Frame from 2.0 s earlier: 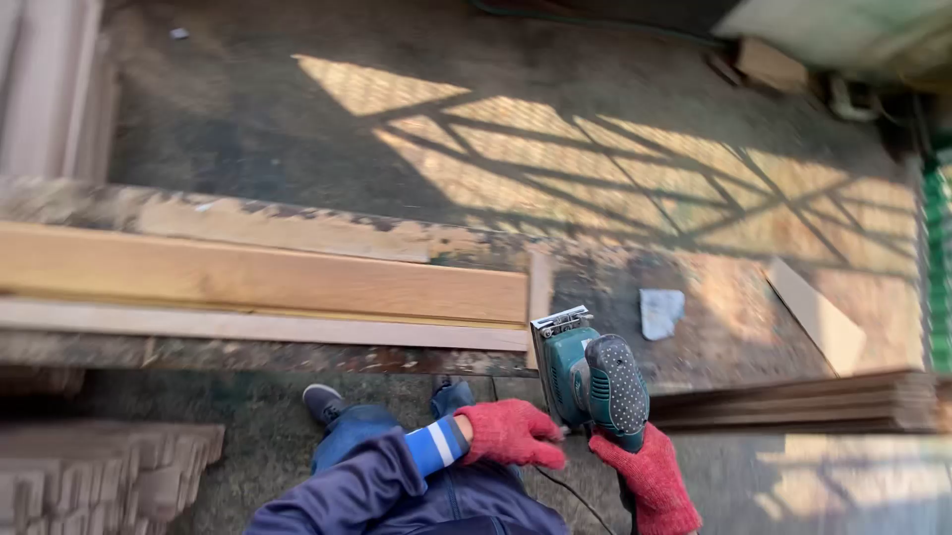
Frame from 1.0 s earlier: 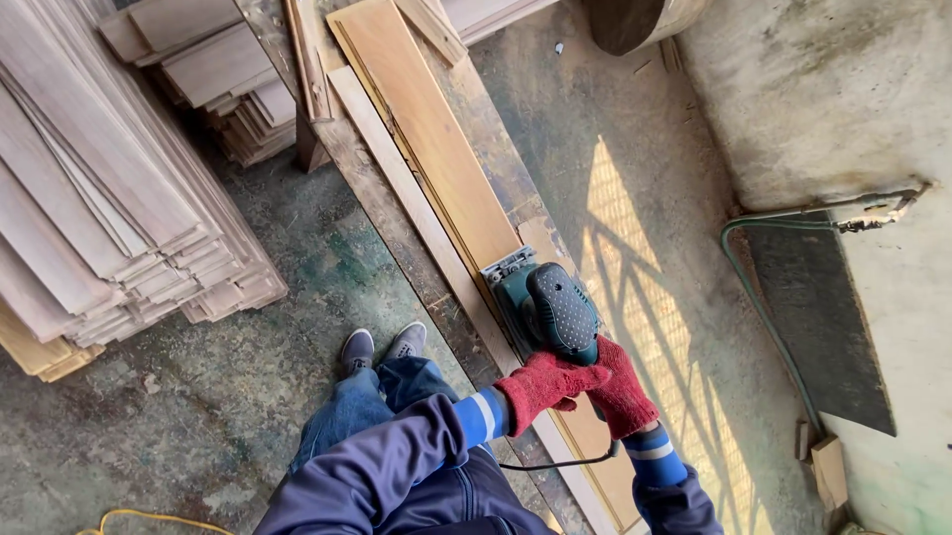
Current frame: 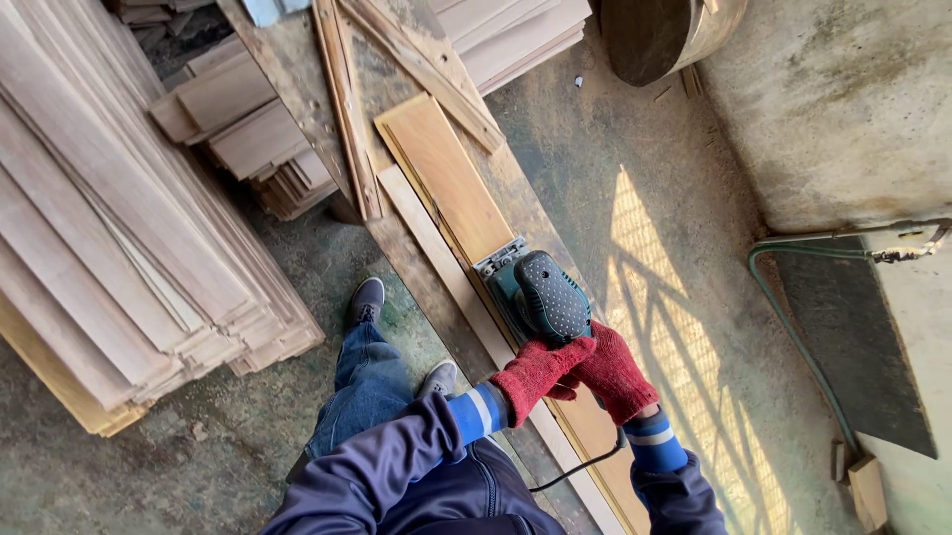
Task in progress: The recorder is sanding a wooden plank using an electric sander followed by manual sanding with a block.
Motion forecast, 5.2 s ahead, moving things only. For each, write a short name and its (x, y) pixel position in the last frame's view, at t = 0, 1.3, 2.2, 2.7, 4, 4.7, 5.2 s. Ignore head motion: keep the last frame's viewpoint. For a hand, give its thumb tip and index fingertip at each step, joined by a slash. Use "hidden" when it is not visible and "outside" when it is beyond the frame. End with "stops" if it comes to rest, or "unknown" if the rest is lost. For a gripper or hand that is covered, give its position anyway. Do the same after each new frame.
teal electric sander: (538, 296) (433, 101) (501, 262) (591, 372) (470, 194) (423, 116) (482, 195)
left hand: (592, 340)/(577, 354) (489, 136)/(481, 156) (551, 309)/(544, 311) (642, 436)/(623, 443) (526, 227)/(522, 250) (480, 153)/(482, 180) (535, 232)/(530, 254)
right hand: (560, 355)/(567, 357) (456, 143)/(469, 151) (514, 311)/(524, 312) (601, 441)/(606, 432) (502, 244)/(508, 252) (453, 159)/(463, 171) (507, 246)/(514, 253)

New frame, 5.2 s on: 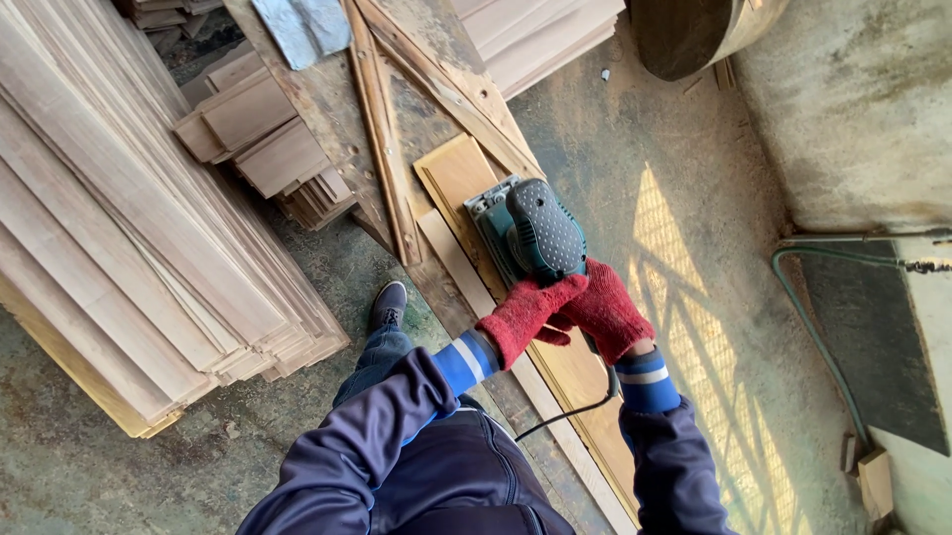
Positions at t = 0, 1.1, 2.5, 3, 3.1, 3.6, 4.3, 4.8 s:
teal electric sander: (530, 233) (661, 447) (485, 160) (512, 224) (529, 252) (616, 412) (627, 426) (570, 319)
left hand: (585, 275)/(575, 290) (723, 515)/(684, 503) (548, 195)/(531, 220) (579, 255)/(556, 274) (594, 290)/(570, 306) (677, 466)/(647, 468) (684, 480)/(658, 482) (635, 367)/(611, 373)
right hand: (554, 285)/(559, 289) (671, 496)/(678, 501) (510, 223)/(524, 211) (538, 276)/(543, 268) (551, 299)/(561, 298) (644, 460)/(637, 464) (649, 482)/(652, 486) (599, 364)/(600, 374)

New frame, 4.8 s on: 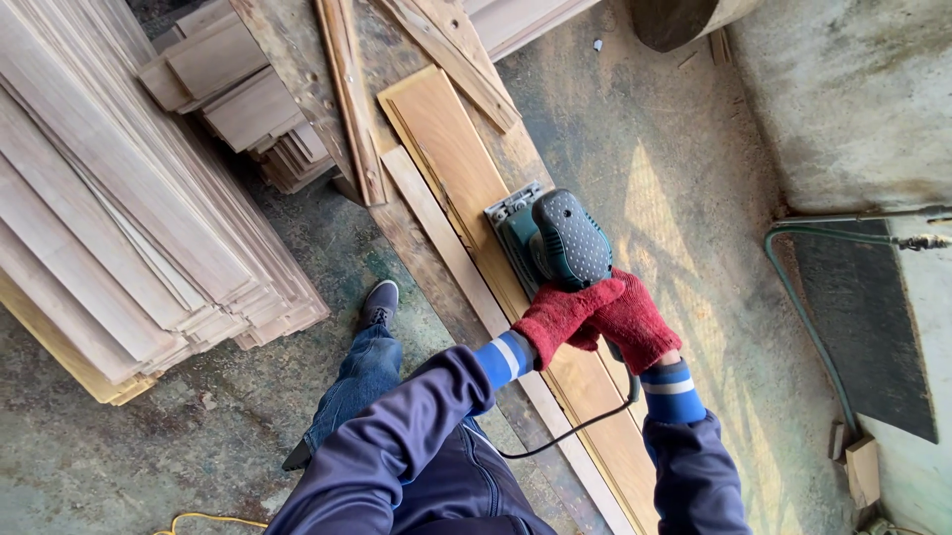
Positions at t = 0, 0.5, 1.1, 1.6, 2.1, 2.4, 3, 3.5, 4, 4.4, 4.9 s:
teal electric sander: (553, 242) (497, 97) (475, 29) (515, 151) (568, 306) (599, 374) (628, 445) (589, 385) (492, 248) (441, 128) (429, 47)
left hand: (619, 287)/(595, 303) (560, 128)/(543, 161) (540, 57)/(529, 101) (577, 191)/(562, 218) (623, 361)/(596, 380) (654, 435)/(622, 451) (680, 528)/(654, 529) (646, 448)/(618, 451) (551, 288)/(533, 313) (500, 163)/(491, 193) (491, 75)/(482, 114)
right hand: (582, 289)/(583, 301) (531, 143)/(531, 155) (509, 90)/(515, 102) (543, 206)/(551, 212) (586, 357)/(590, 362) (608, 423)/(610, 437) (632, 514)/(634, 503) (604, 455)/(610, 447) (513, 295)/(520, 307) (467, 188)/(483, 200) (460, 109)/(478, 130)

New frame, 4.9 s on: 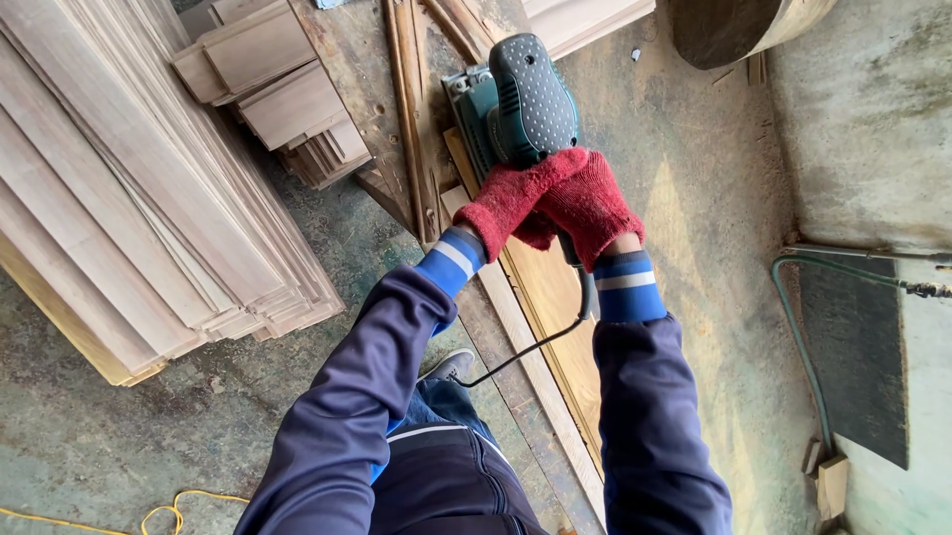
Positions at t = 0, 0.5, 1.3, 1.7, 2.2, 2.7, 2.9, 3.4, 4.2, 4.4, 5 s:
teal electric sander: (516, 108) (564, 225) (631, 491) outside (609, 493) (604, 495) (621, 519) (616, 471) (573, 319) (578, 338) (613, 423)
left hand: (582, 160)/(559, 182) (628, 279)/(601, 289) outside outside outside outside outside outside/(637, 521) (645, 387)/(602, 374) (650, 404)/(608, 387) (677, 505)/(635, 484)
right hand: (535, 171)/(547, 189) (577, 290)/(587, 307) outside outside outside outside outside (632, 526)/(625, 534) (584, 390)/(597, 377) (588, 411)/(600, 392) (608, 488)/(620, 472)

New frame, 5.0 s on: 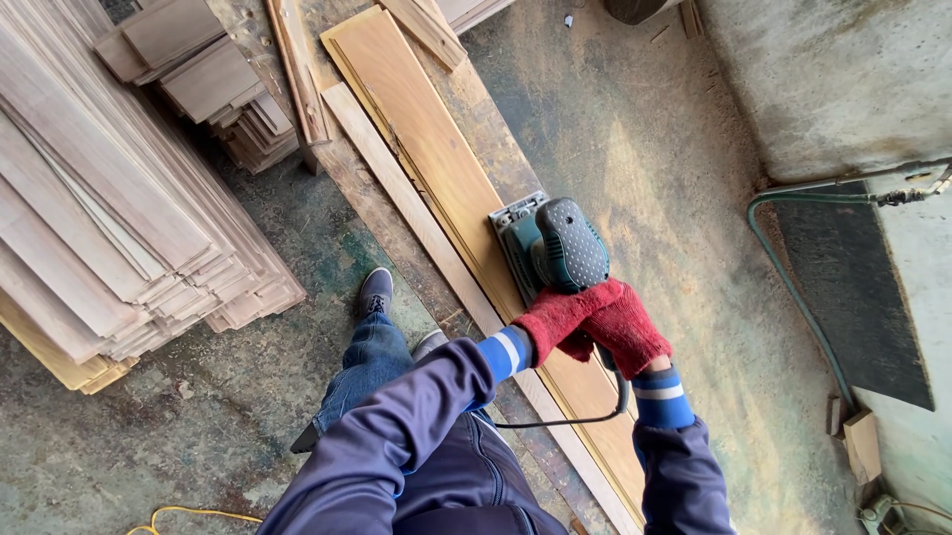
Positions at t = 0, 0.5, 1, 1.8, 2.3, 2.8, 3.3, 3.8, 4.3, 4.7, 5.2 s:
teal electric sander: (553, 248) (575, 314) (571, 323) (505, 214) (445, 123) (400, 42) outside (395, 10) (444, 126) (494, 235) (542, 326)
left hand: (620, 287)/(591, 309) (637, 359)/(609, 381) (638, 373)/(605, 394) (570, 246)/(545, 278) (509, 142)/(498, 184) (456, 57)/(453, 112) outside/(427, 37) (450, 17)/(455, 74) (506, 151)/(498, 184) (557, 269)/(540, 294) (604, 372)/(575, 385)
right hand: (562, 312)/(577, 308) (592, 380)/(596, 379) (594, 377)/(594, 376) (534, 259)/(532, 265) (472, 174)/(478, 182) (433, 98)/(444, 106) (409, 47)/(429, 66) (426, 80)/(452, 97) (467, 178)/(485, 188) (519, 276)/(521, 285) (564, 387)/(571, 376)

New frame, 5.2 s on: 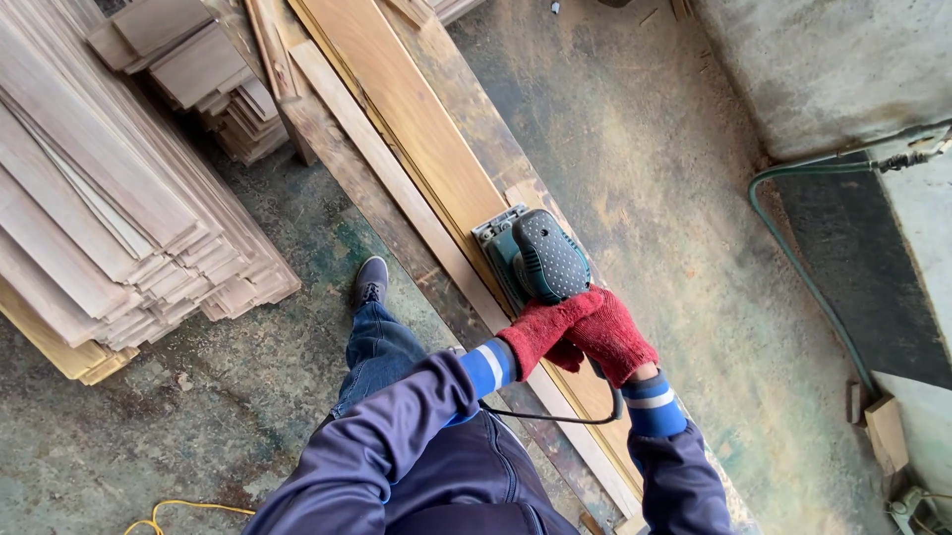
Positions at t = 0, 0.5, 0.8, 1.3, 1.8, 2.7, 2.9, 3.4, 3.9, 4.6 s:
teal electric sander: (535, 260) (575, 349) (597, 365) (577, 339) (528, 252) (550, 279) (572, 322) (621, 396) (635, 416) (571, 355)
left hand: (599, 291)/(575, 320) (645, 393)/(612, 411) (666, 420)/(631, 439) (643, 386)/(612, 402) (588, 290)/(562, 299) (609, 321)/(579, 335) (631, 365)/(600, 380) (681, 446)/(647, 455) (695, 471)/(662, 472) (623, 395)/(594, 395)
right hand: (562, 316)/(569, 308) (598, 413)/(603, 402) (603, 426)/(611, 429) (592, 381)/(591, 390) (536, 349)/(554, 322) (568, 334)/(578, 338) (588, 375)/(597, 376) (637, 459)/(642, 447) (659, 465)/(647, 463) (610, 405)/(598, 407)

